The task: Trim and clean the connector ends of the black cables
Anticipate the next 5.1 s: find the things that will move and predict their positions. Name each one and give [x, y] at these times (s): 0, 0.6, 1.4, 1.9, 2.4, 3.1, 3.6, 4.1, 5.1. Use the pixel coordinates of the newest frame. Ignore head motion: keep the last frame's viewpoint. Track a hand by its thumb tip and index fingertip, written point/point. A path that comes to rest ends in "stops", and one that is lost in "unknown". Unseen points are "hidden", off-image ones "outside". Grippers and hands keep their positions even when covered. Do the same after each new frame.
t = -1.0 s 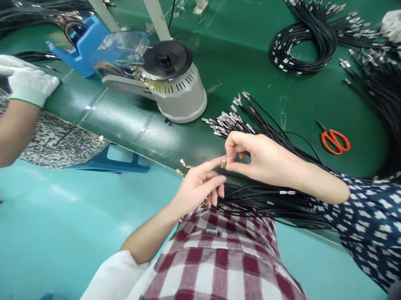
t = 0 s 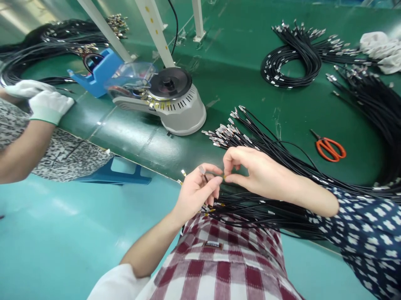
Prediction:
black cable with metal connector: [206, 177] [199, 175] [213, 172] [214, 172] [212, 169] [211, 172] [212, 172] [211, 173] [215, 183]
small piece of yellow tape: [224, 177] [219, 173] [213, 172] [213, 173] [212, 171] [212, 173] hidden hidden [209, 180]
left hand: [221, 175]/[219, 175] [219, 172]/[216, 174] [215, 175]/[217, 160] [215, 176]/[218, 160] [215, 173]/[211, 175] [214, 173]/[211, 177] [216, 175]/[212, 175] [215, 175]/[214, 180] [194, 169]/[200, 174]
right hand: [230, 176]/[230, 174] [221, 172]/[220, 174] [213, 172]/[216, 175] [212, 170]/[216, 175] [214, 166]/[216, 173] [211, 166]/[212, 170] [214, 169]/[215, 174] [211, 173]/[212, 172] [283, 125]/[255, 162]

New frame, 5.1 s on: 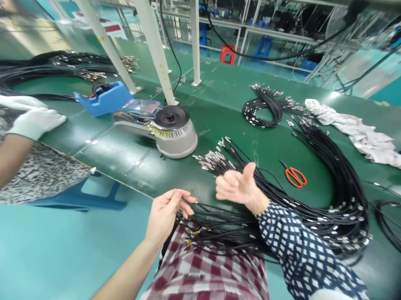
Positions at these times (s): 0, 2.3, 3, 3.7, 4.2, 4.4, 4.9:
orange-handled scissors: [294, 175] hidden [274, 232] [271, 238] [272, 243] stops
black cable with metal connector: [202, 205] [190, 188] stops
black cable with metal connector: hidden [240, 209] [242, 225] [240, 231] stops
small piece of yellow tape: [196, 203] [184, 183] stops
left hand: [183, 190]/[189, 195] [244, 214]/[243, 214] [240, 224]/[241, 226] [240, 229]/[241, 233] stops

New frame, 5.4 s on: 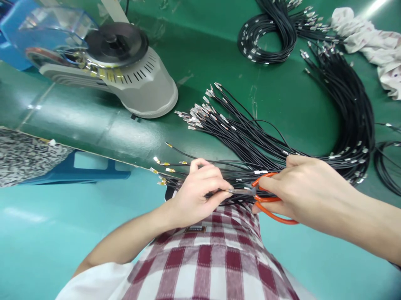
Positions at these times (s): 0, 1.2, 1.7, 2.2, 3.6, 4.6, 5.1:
orange-handled scissors: [264, 195] hidden [291, 120] stops
black cable with metal connector: [231, 191] [182, 147] [179, 149] [179, 151] [188, 159] [176, 149] [181, 149]
small piece of yellow tape: hidden hidden hidden hidden [154, 111] [195, 149] [192, 148]
left hand: [231, 189]/[232, 193] [187, 149]/[194, 145] [180, 148]/[185, 154] [178, 151]/[185, 156] [179, 151]/[184, 155] [194, 148]/[190, 154] [182, 151]/[182, 140]
right hand: [258, 195]/[277, 195] [267, 111]/[264, 111] [133, 73]/[140, 79] [88, 50]/[107, 62] [162, 72]/[160, 110] [202, 132]/[198, 143] [192, 149]/[194, 150]

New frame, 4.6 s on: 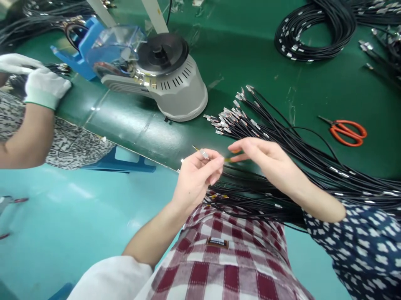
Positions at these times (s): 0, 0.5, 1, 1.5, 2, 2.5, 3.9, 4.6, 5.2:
black cable with metal connector: [207, 157] [212, 158] [212, 163] [213, 165] [214, 163] [212, 162] [218, 170] [220, 166] [210, 169]
small piece of yellow tape: [227, 159] [224, 157] [213, 165] [213, 166] [214, 165] [212, 164] [218, 170] [203, 162] [202, 164]
left hand: [225, 157]/[220, 163] [214, 160]/[213, 148] [213, 166]/[218, 152] [214, 167]/[218, 155] [221, 169]/[214, 169] [218, 168]/[214, 169] [225, 176]/[223, 176] [212, 164]/[212, 163] [206, 167]/[206, 181]
right hand: [237, 142]/[228, 152] [225, 159]/[226, 160] [214, 164]/[219, 167] [213, 163]/[218, 170] [219, 161]/[219, 166] [215, 160]/[217, 163] [218, 171]/[215, 167] [258, 131]/[254, 130] [266, 139]/[263, 144]

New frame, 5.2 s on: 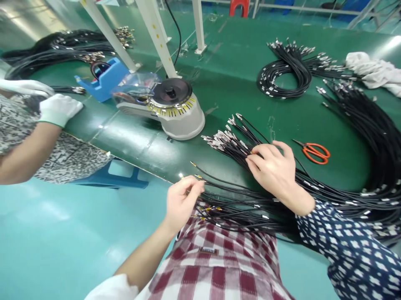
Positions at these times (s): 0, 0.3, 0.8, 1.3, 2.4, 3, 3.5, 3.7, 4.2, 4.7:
black cable with metal connector: hidden hidden [225, 160] [219, 181] [206, 177] [215, 180] [218, 182] [218, 182] [219, 179] [217, 176]
small piece of yellow tape: hidden hidden [246, 154] [233, 175] [225, 175] [220, 180] [219, 184] [218, 184] [218, 180] [218, 177]
left hand: [203, 180]/[202, 192] [228, 172]/[228, 175] [219, 156]/[220, 154] [226, 183]/[222, 173] [220, 175]/[217, 180] [219, 184]/[222, 166] [222, 186]/[225, 167] [222, 186]/[225, 167] [221, 178]/[228, 169] [222, 181]/[216, 183]
right hand: [252, 157]/[249, 161] [244, 158]/[243, 161] [243, 164]/[244, 165] [234, 178]/[240, 172] [228, 170]/[224, 171] [221, 179]/[223, 183] [220, 180]/[222, 186] [220, 181]/[222, 186] [220, 179]/[224, 186] [224, 172]/[220, 177]

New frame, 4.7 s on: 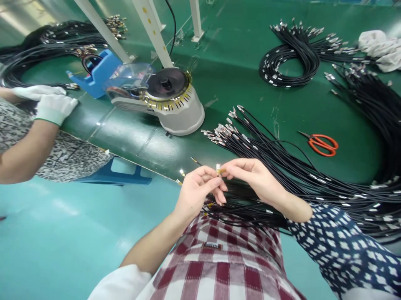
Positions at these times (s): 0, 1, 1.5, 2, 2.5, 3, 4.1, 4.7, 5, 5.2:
black cable with metal connector: [219, 172] [218, 172] [219, 172] [220, 178] [219, 176] [216, 177] [206, 176] hidden hidden hidden
black cable with metal connector: hidden hidden hidden hidden hidden hidden [240, 154] [218, 166] stops
small piece of yellow tape: [220, 172] [218, 174] [219, 175] [220, 178] [219, 175] hidden [202, 175] hidden hidden hidden
left hand: [224, 177]/[217, 179] [223, 178]/[221, 179] [226, 179]/[222, 181] [224, 181]/[225, 185] [223, 179]/[220, 181] [221, 179]/[225, 186] [206, 175]/[204, 170] [221, 169]/[222, 170] [223, 171]/[224, 173] [222, 171]/[225, 174]
right hand: [225, 168]/[221, 173] [219, 171]/[223, 176] [221, 174]/[223, 176] [221, 176]/[221, 176] [215, 166]/[217, 169] [216, 175]/[214, 179] [239, 155]/[242, 158] [230, 180]/[231, 183] [220, 167]/[222, 169] [218, 168]/[220, 169]

